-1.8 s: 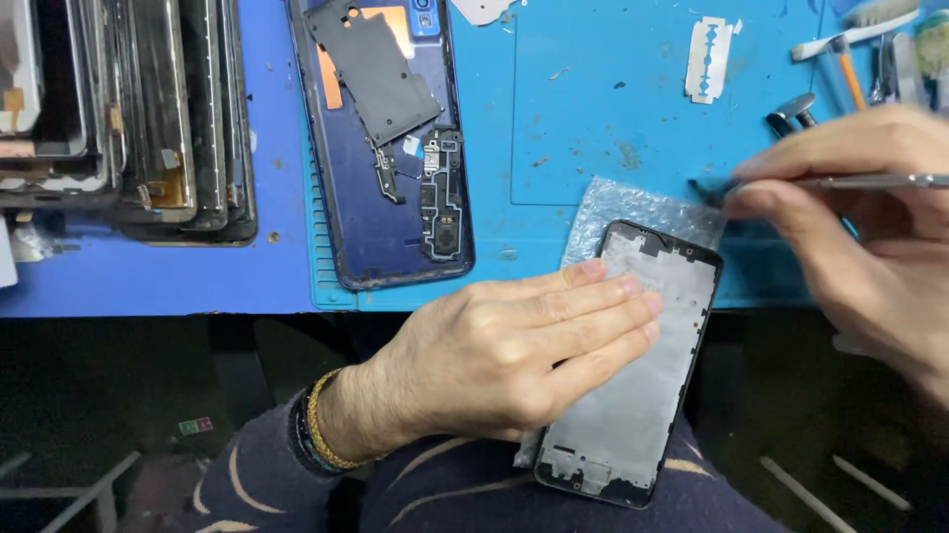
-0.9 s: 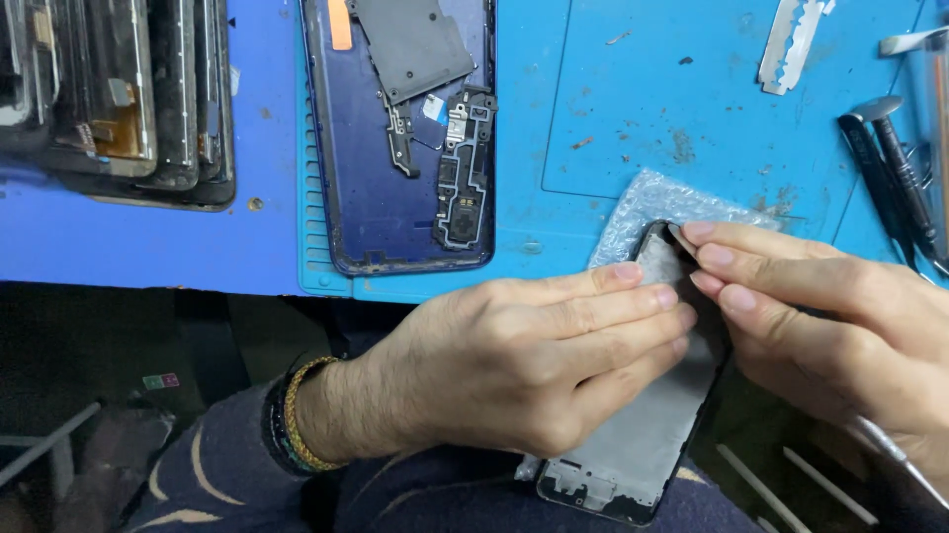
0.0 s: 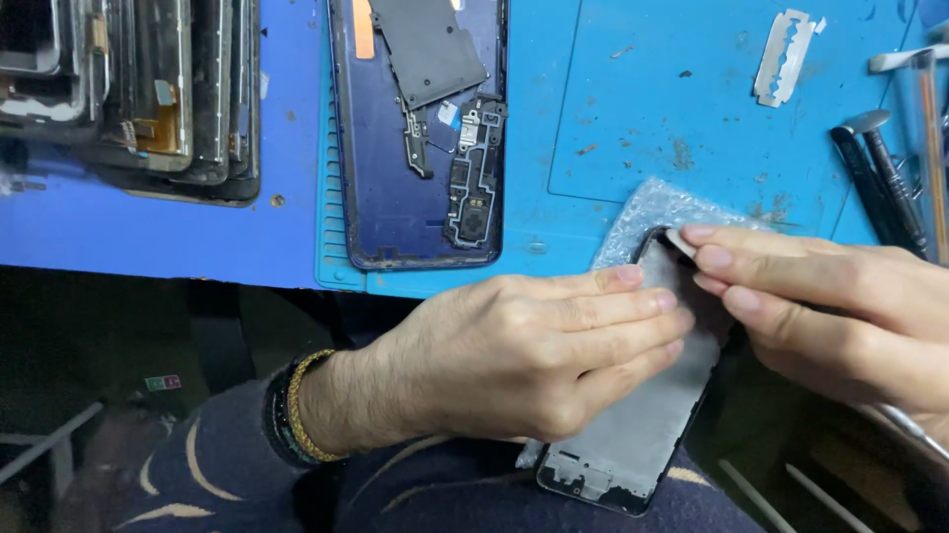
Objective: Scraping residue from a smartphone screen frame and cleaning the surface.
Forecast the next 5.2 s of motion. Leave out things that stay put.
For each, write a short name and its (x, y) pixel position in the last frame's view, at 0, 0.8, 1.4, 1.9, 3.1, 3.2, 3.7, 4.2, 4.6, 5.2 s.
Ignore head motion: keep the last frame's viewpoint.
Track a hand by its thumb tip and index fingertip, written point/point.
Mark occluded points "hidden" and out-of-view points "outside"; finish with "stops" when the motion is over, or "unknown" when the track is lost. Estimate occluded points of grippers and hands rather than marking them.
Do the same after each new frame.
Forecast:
smartphone screen frame with grey metal plate: (641, 385) (641, 381) (634, 385) (638, 383) (645, 381) (648, 380) (666, 383) (758, 368) (731, 328) (758, 326)
bubble wrap sheet: (623, 244) (625, 237) (616, 244) (620, 243) (623, 242) (620, 248) (622, 281) (740, 281) (721, 249) (794, 248)
double-ended metal spatula: (838, 378) (782, 403) (826, 389) (830, 378) (854, 351) (924, 303) (816, 252) (822, 244) stops
black curved tweezers: (869, 192) (869, 192) (869, 192) (869, 192) (869, 192) (869, 192) (869, 192) (931, 213) (948, 224) outside
left hand: (628, 369)/(666, 335) (625, 363)/(666, 327) (622, 367)/(662, 332) (621, 368)/(667, 332) (614, 373)/(663, 334) (618, 372)/(665, 333) (609, 487)/(662, 457) (688, 478)/(778, 454) (650, 433)/(772, 374) (732, 380)/(830, 314)
right hand: (751, 329)/(731, 289) (711, 304)/(698, 273) (710, 330)/(699, 290) (707, 303)/(709, 285) (717, 274)/(755, 262) (816, 269)/(851, 261) (838, 303)/(888, 296) outside outside outside

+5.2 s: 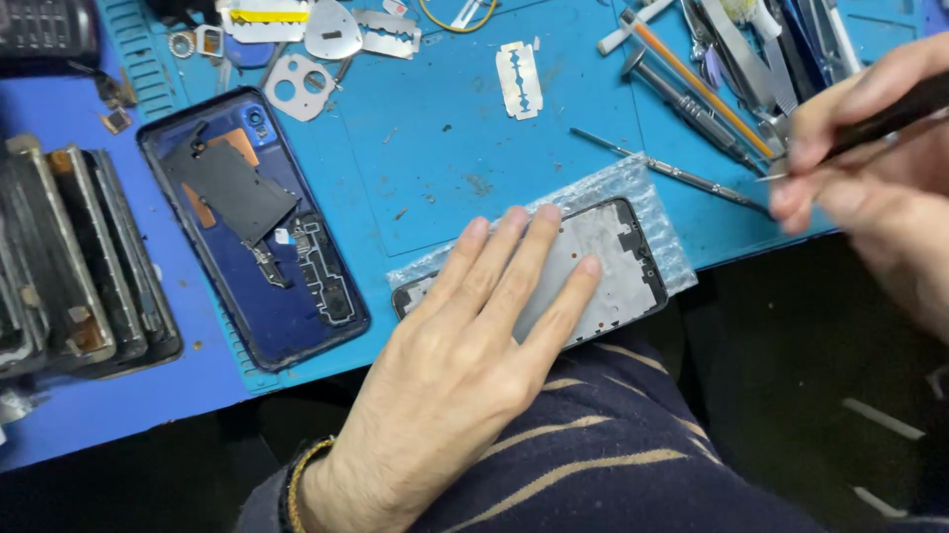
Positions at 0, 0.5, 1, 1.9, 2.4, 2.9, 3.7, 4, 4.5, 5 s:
smartphone screen frame with grey metal plate: (537, 289) (523, 273) (519, 273) (528, 274) (527, 277) (534, 275) (539, 279) (542, 267) (519, 248) (509, 244)
bubble wrap sheet: (534, 216) (516, 206) (508, 206) (508, 206) (508, 206) (508, 206) (529, 212) (542, 198) (534, 185) (522, 187)
black curved tweezers: (882, 121) (768, 204) (750, 224) (744, 230) (739, 230) (737, 211) (738, 193) (781, 200) (767, 230) (751, 225)
left hand: (537, 340)/(586, 257) (591, 282)/(587, 219) (587, 256)/(574, 214) (588, 253)/(573, 223) (593, 252)/(576, 219) (594, 254)/(579, 222) (601, 271)/(591, 222) (611, 302)/(622, 235) (594, 292)/(610, 236) (592, 287)/(598, 230)
right hand: (833, 168)/(838, 99) (691, 209)/(731, 188) (698, 213)/(720, 206) (683, 214)/(701, 220) (674, 213)/(687, 211) (677, 197)/(696, 188) (677, 189)/(701, 187) (712, 189)/(728, 183) (682, 207)/(720, 196) (674, 214)/(709, 201)

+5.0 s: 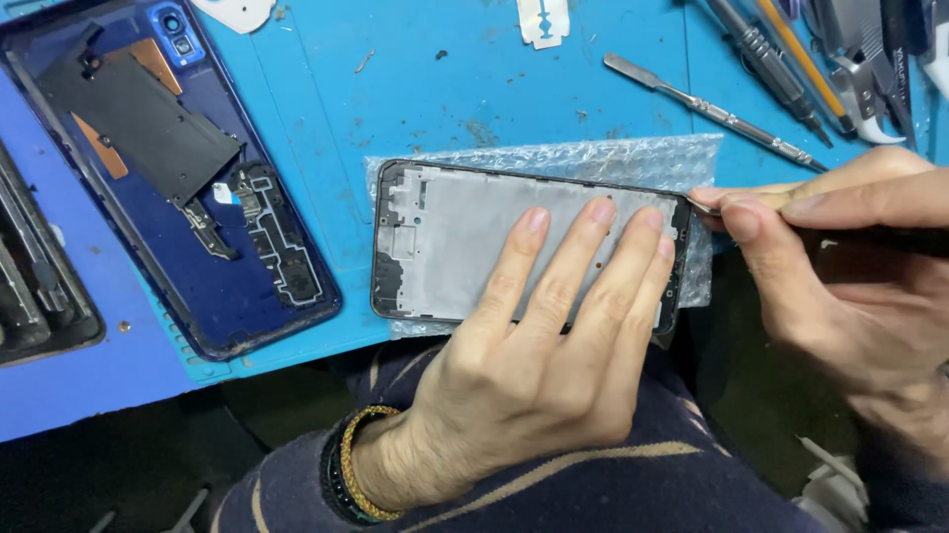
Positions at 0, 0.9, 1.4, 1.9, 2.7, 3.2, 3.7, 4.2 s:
right hand: (746, 211)/(803, 201) (747, 213)/(801, 210) (746, 205)/(787, 205) (735, 211)/(790, 209) (739, 212)/(782, 207) (738, 212)/(783, 216) (752, 207)/(772, 223) (737, 204)/(780, 213)

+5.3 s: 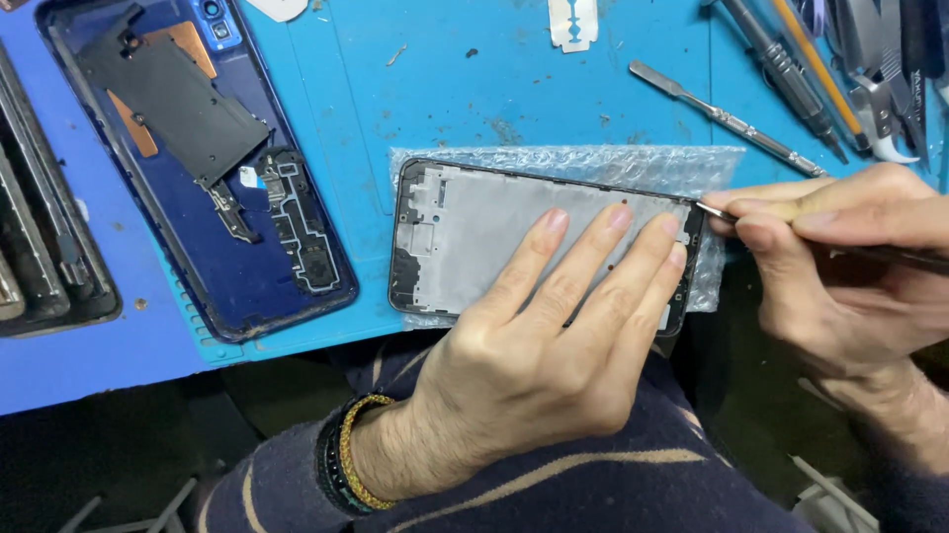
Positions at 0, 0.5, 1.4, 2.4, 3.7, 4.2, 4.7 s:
smartphone screen frame with grey metal plate: (543, 249) (542, 247) (547, 252) (576, 275) (541, 230) (534, 219) (534, 214)
bubble wrap sheet: (566, 164) (566, 164) (566, 164) (605, 145) (551, 145) stops
double-ended metal spatula: (734, 124) (734, 124) (734, 124) (779, 83) (898, 296) (870, 296) (859, 293)
black curved tweezers: (853, 246) (852, 251) (940, 138) (783, 49) stops
left hand: (640, 318)/(660, 245) (641, 320)/(662, 248) (631, 315)/(663, 259) (704, 389)/(738, 194) (656, 293)/(668, 225) (652, 275)/(659, 207) (647, 276)/(659, 215)
right hand: (755, 206)/(795, 216) (755, 209)/(807, 204) (871, 172)/(853, 180) (883, 180)/(917, 93) (753, 221)/(816, 209) (745, 213)/(768, 206) (750, 225)/(746, 196)

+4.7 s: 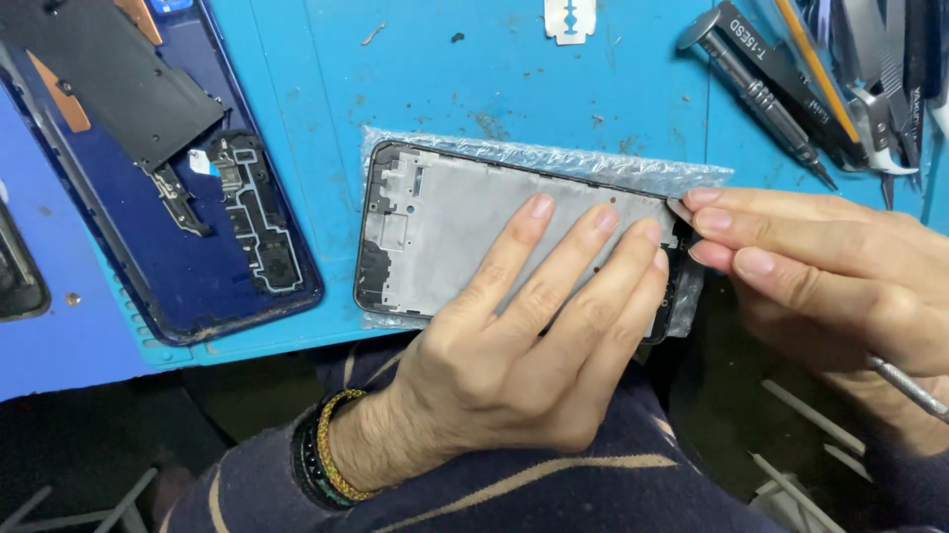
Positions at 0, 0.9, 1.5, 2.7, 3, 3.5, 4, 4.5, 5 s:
smartphone screen frame with grey metal plate: (519, 243) (511, 266) (532, 273) (503, 273) (497, 259) stops
double-ended metal spatula: (845, 341) (845, 343) hidden (903, 411) (875, 383) (841, 351) (874, 354) (879, 353) (832, 364)
left hand: (633, 316)/(648, 252) (622, 341)/(636, 278) (634, 337)/(668, 302) (607, 347)/(634, 288) (601, 337)/(631, 277) (607, 335)/(623, 269) stops
right hand: (739, 262)/(738, 235) (742, 265)/(705, 243) (750, 267)/(791, 253) (718, 282)/(752, 274) (719, 273)/(743, 263) (729, 289)/(729, 256) (781, 265)/(747, 231) (788, 267)/(740, 242) (738, 300)/(730, 266)

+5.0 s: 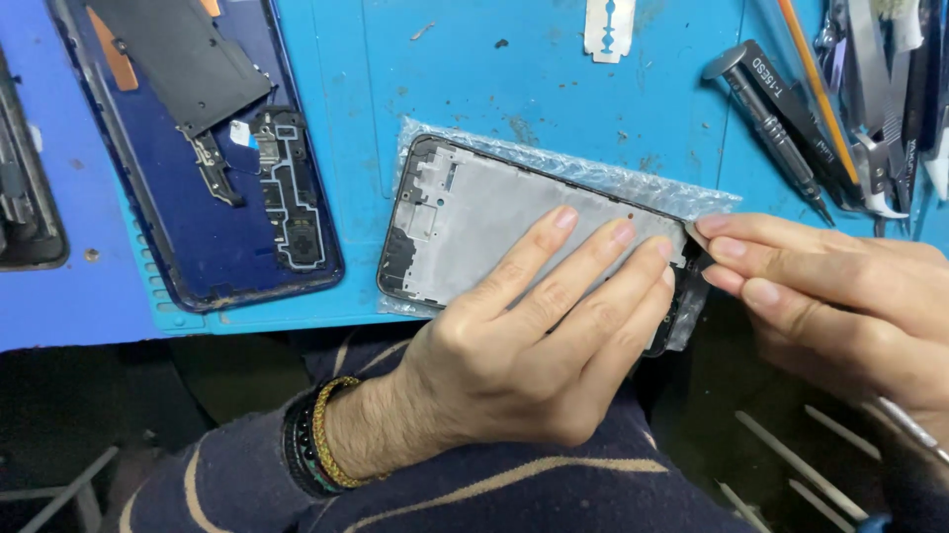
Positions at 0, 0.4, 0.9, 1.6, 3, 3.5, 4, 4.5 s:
double-ended metal spatula: (845, 367) (849, 368) (850, 370) (864, 370) (864, 358) (865, 357) (880, 354) (868, 360)
right hand: (749, 306)/(750, 273) (754, 308)/(737, 268) (746, 301)/(740, 273) (791, 289)/(749, 257) (783, 277)/(743, 249) (786, 292)/(759, 265) (800, 281)/(756, 247) (790, 273)/(750, 245)

